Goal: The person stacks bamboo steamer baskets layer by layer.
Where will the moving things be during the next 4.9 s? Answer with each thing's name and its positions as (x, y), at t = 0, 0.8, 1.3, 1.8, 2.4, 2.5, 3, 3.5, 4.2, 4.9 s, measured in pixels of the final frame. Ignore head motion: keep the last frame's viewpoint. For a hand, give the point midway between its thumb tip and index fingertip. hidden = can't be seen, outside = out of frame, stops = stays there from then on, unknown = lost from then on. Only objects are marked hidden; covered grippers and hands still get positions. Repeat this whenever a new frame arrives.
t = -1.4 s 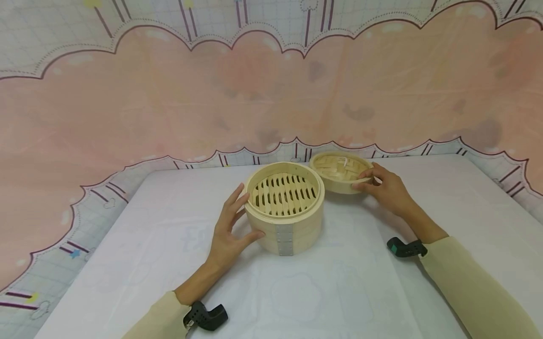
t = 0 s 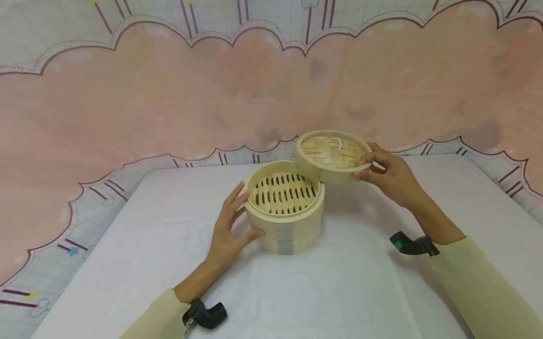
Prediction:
woven bamboo steamer lid: (334, 155) (324, 157) (317, 159) (311, 164) (304, 168) (303, 167) (299, 168) (295, 170) (291, 172) (287, 175)
right hand: (351, 170) (342, 172) (336, 174) (331, 179) (325, 182) (324, 183) (321, 183) (318, 184) unknown

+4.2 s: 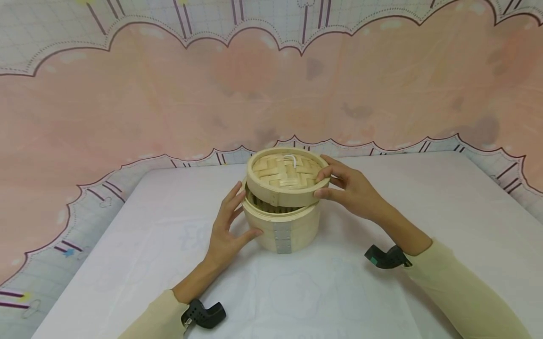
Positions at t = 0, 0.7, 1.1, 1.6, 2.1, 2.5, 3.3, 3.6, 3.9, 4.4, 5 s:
woven bamboo steamer lid: (289, 174) (285, 177) (284, 177) (283, 177) (281, 178) (281, 178) (281, 178) (281, 178) (281, 180) stops

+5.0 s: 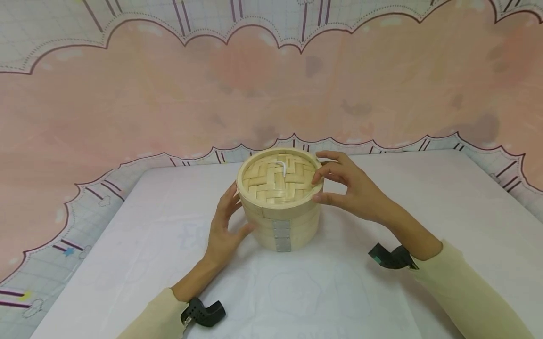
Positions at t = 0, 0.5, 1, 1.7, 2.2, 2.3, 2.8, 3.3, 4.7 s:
left hand: (239, 204) (239, 194) (242, 195) (239, 193) (238, 198) (238, 198) (239, 198) (242, 200) (241, 195)

